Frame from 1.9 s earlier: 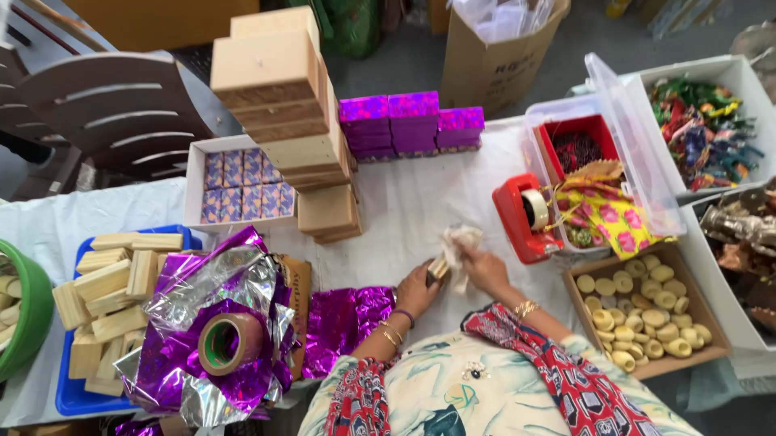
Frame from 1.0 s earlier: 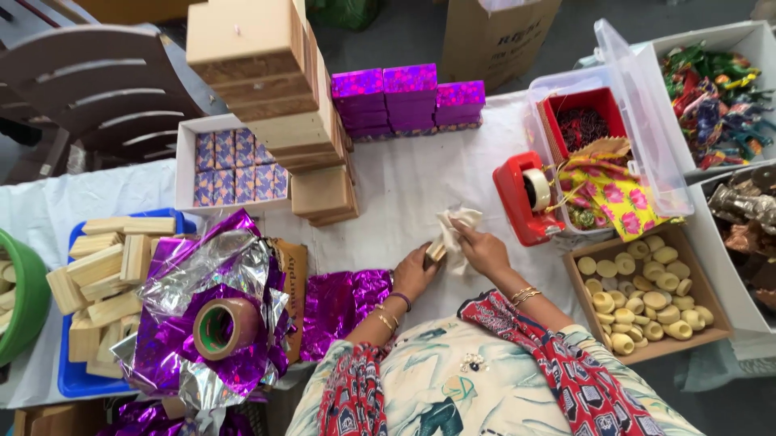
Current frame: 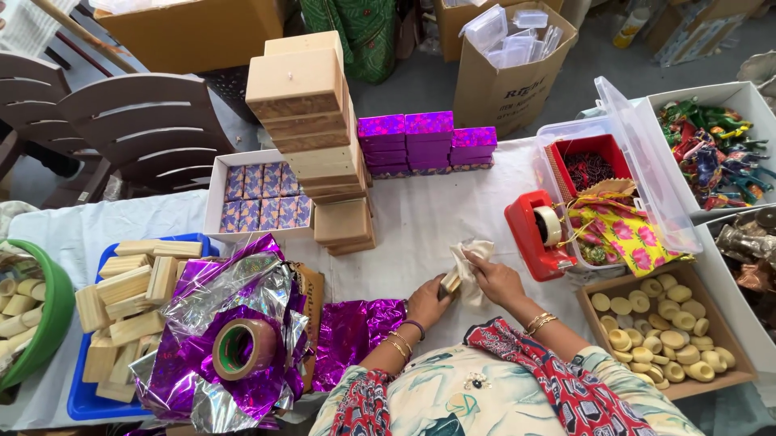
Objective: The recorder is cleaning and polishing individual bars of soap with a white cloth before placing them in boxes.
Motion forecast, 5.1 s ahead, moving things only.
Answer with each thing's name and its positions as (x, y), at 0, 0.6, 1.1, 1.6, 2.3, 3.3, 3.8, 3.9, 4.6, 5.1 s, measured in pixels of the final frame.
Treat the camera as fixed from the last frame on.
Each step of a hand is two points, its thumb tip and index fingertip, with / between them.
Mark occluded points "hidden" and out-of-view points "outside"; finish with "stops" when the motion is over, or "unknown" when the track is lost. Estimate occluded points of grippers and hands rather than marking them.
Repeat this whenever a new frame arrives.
white cloth: (470, 263) (455, 275) (463, 270) (449, 281) (472, 265) (473, 263) (479, 262) (475, 264) (448, 279) (460, 275)
pale wood-grained bar: (451, 282) (452, 279) (451, 284) (461, 271) (454, 282) (457, 282) (458, 281) (456, 284) (464, 272) (450, 286)
right hand: (471, 269)/(463, 250) (457, 291)/(448, 269) (465, 278)/(457, 260) (462, 293)/(452, 270) (473, 272)/(465, 255) (471, 264)/(464, 250) (481, 257)/(476, 246) (475, 264)/(471, 250) (454, 289)/(446, 271) (464, 278)/(456, 261)

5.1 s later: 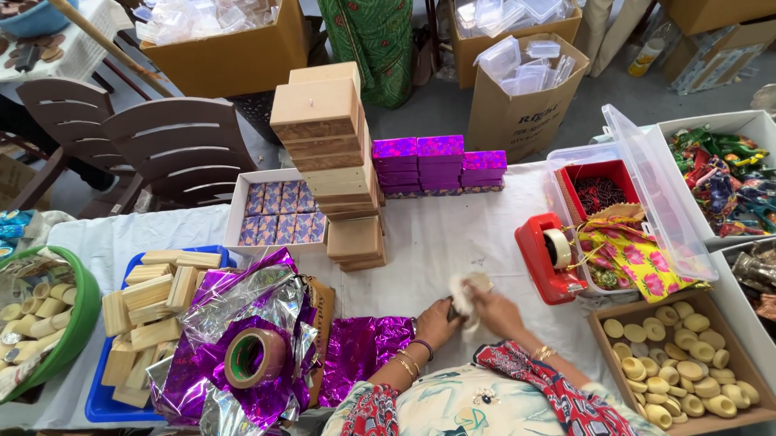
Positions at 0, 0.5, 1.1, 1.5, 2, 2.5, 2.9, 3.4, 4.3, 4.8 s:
white cloth: (467, 296) (466, 296) (490, 284) (454, 276) (450, 286) (430, 275) (437, 289) (458, 297) (457, 302) (452, 275)
pale wood-grained bar: (457, 306) (455, 305) (467, 295) (457, 291) (461, 311) (434, 284) (434, 281) hidden hidden (466, 315)
left hand: (464, 319)/(454, 301) (463, 315)/(454, 296) (464, 314)/(457, 295) (470, 296)/(468, 284) (430, 280)/(466, 272) (404, 269)/(437, 258) (407, 264)/(432, 250) (433, 270)/(453, 252) (434, 281)/(460, 272) (444, 282)/(463, 265)
right hand: (471, 299)/(464, 282) (473, 295)/(465, 277) (494, 273)/(490, 261) (467, 282)/(462, 261) (447, 293)/(443, 277) (447, 297)/(445, 271) (444, 293)/(449, 281) (455, 267)/(454, 249) (452, 272)/(453, 262) (463, 268)/(458, 259)

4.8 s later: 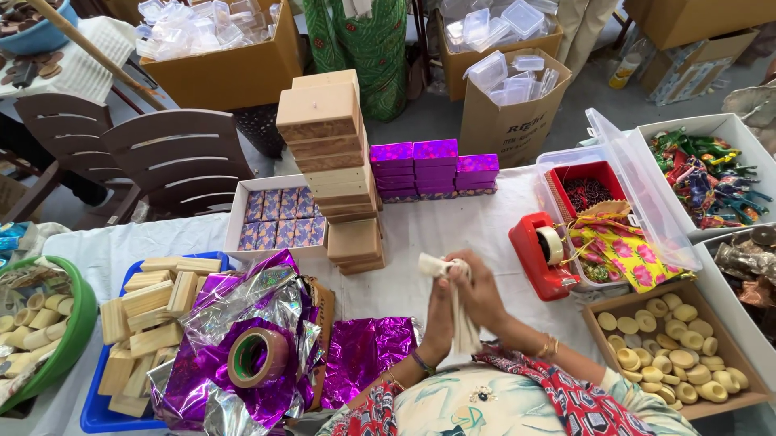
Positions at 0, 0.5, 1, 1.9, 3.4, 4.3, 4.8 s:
white cloth: (446, 276) (446, 271) (436, 269) (449, 259) (435, 268) (436, 275) (436, 265)
pale wood-grained bar: (461, 315) (468, 308) (440, 296) (451, 299) (441, 292) (441, 293) (451, 297)
left hand: (438, 282)/(456, 267) (450, 285)/(453, 266) (408, 274)/(442, 256) (428, 274)/(446, 253) (421, 267)/(427, 255) (433, 280)/(425, 259) (442, 281)/(419, 256)
right hand: (456, 268)/(452, 260) (454, 259)/(451, 254) (429, 304)/(431, 285) (455, 275)/(446, 261) (457, 301)/(454, 269) (454, 290)/(442, 274) (453, 282)/(441, 262)

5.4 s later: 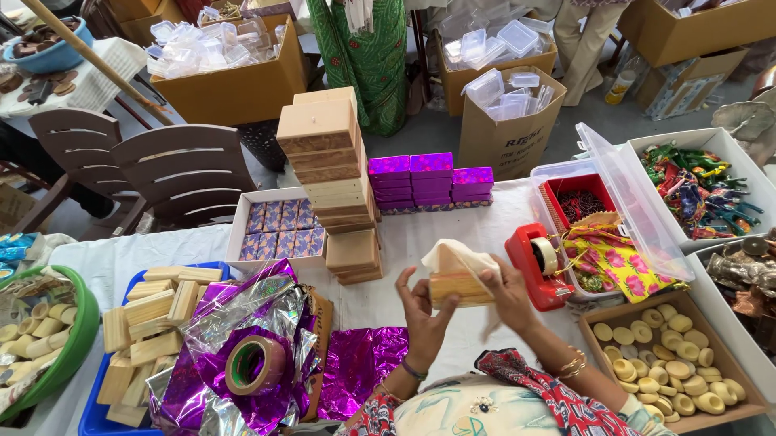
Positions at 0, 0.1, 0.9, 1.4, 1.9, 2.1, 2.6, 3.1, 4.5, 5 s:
white cloth: (462, 259) (472, 264) (458, 270) (450, 274) (448, 260) (447, 258) (442, 260) (445, 282) (452, 277) (452, 265)
pale wood-grained bar: (461, 289) (469, 293) (446, 287) (448, 298) (450, 297) (448, 288) (450, 295) (450, 303) (432, 280) (456, 303)
left hand: (456, 295)/(420, 267) (471, 305)/(458, 281) (441, 290)/(439, 268) (436, 290)/(439, 277) (433, 287)/(436, 273) (435, 287)/(439, 273) (437, 290)/(440, 275) (444, 297)/(441, 278) (432, 286)/(424, 271) (440, 299)/(433, 276)
right hand: (490, 271)/(474, 264) (487, 270)/(477, 268) (449, 285)/(454, 274) (450, 288)/(447, 289) (456, 291)/(439, 272) (458, 271)/(449, 251) (457, 268)/(448, 246) (453, 277)/(442, 260) (468, 295)/(462, 276) (468, 275)/(454, 256)

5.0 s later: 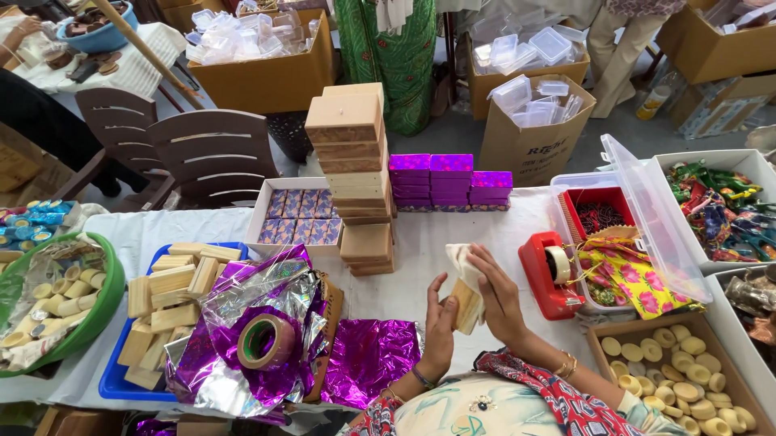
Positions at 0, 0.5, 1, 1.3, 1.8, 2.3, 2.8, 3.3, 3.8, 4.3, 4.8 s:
white cloth: (466, 264) (480, 272) (459, 292) (482, 272) (481, 283) (462, 298) (459, 309) (457, 298) (463, 282) (465, 277) (468, 268)
pale wood-grained bar: (467, 303) (462, 286) (441, 274) (471, 298) (465, 302) (443, 296) (444, 297) (452, 301) (465, 318) (466, 318) (460, 306)
left hand: (451, 298)/(446, 275) (443, 284)/(459, 268) (439, 279)/(440, 259) (469, 303)/(471, 276) (470, 297)/(470, 279) (425, 284)/(447, 276) (422, 282)/(451, 281) (431, 285)/(459, 282) (444, 297)/(464, 289) (445, 294)/(466, 287) (432, 290)/(468, 292)
right hand: (481, 275)/(469, 255) (493, 271)/(492, 257) (456, 306)/(463, 291) (482, 271)/(476, 272) (477, 276)/(474, 277) (461, 297)/(466, 297) (452, 311)/(459, 308) (452, 308)/(453, 302) (457, 292)/(456, 286) (456, 287)/(456, 282) (457, 285)/(457, 278)

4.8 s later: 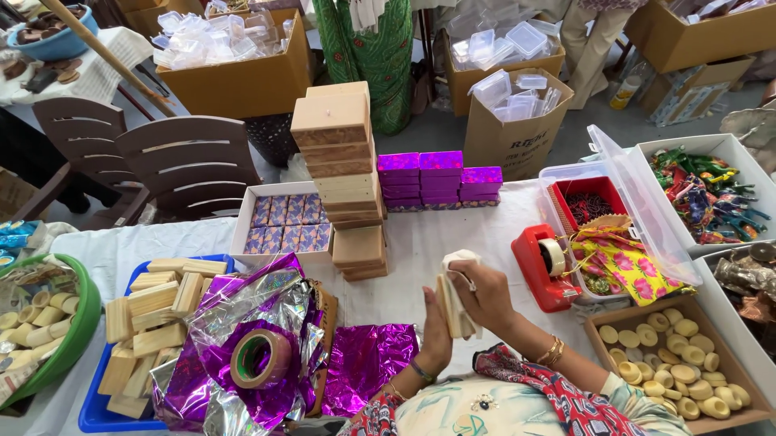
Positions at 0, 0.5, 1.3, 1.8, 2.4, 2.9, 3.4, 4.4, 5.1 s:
white cloth: (461, 266) (454, 277) (456, 264) (459, 263) (443, 292) (439, 293) (437, 284) (444, 286) (452, 281)
pale wood-grained bar: (453, 305) (441, 301) (453, 309) (453, 308) (433, 293) (430, 287) (429, 292) (444, 310) (457, 314)
left hand: (424, 291)/(460, 290) (413, 291)/(446, 278) (422, 296)/(459, 296) (425, 294)/(457, 292) (403, 291)/(437, 277) (410, 287)/(422, 266) (413, 294)/(427, 267) (416, 294)/(438, 282) (429, 297)/(453, 282)
right hand: (451, 285)/(450, 278) (445, 300)/(445, 292) (445, 277)/(444, 270) (451, 279)/(448, 269) (438, 311)/(433, 298) (435, 312)/(430, 297) (433, 306)/(430, 292) (438, 302)/(436, 290) (443, 302)/(442, 289)

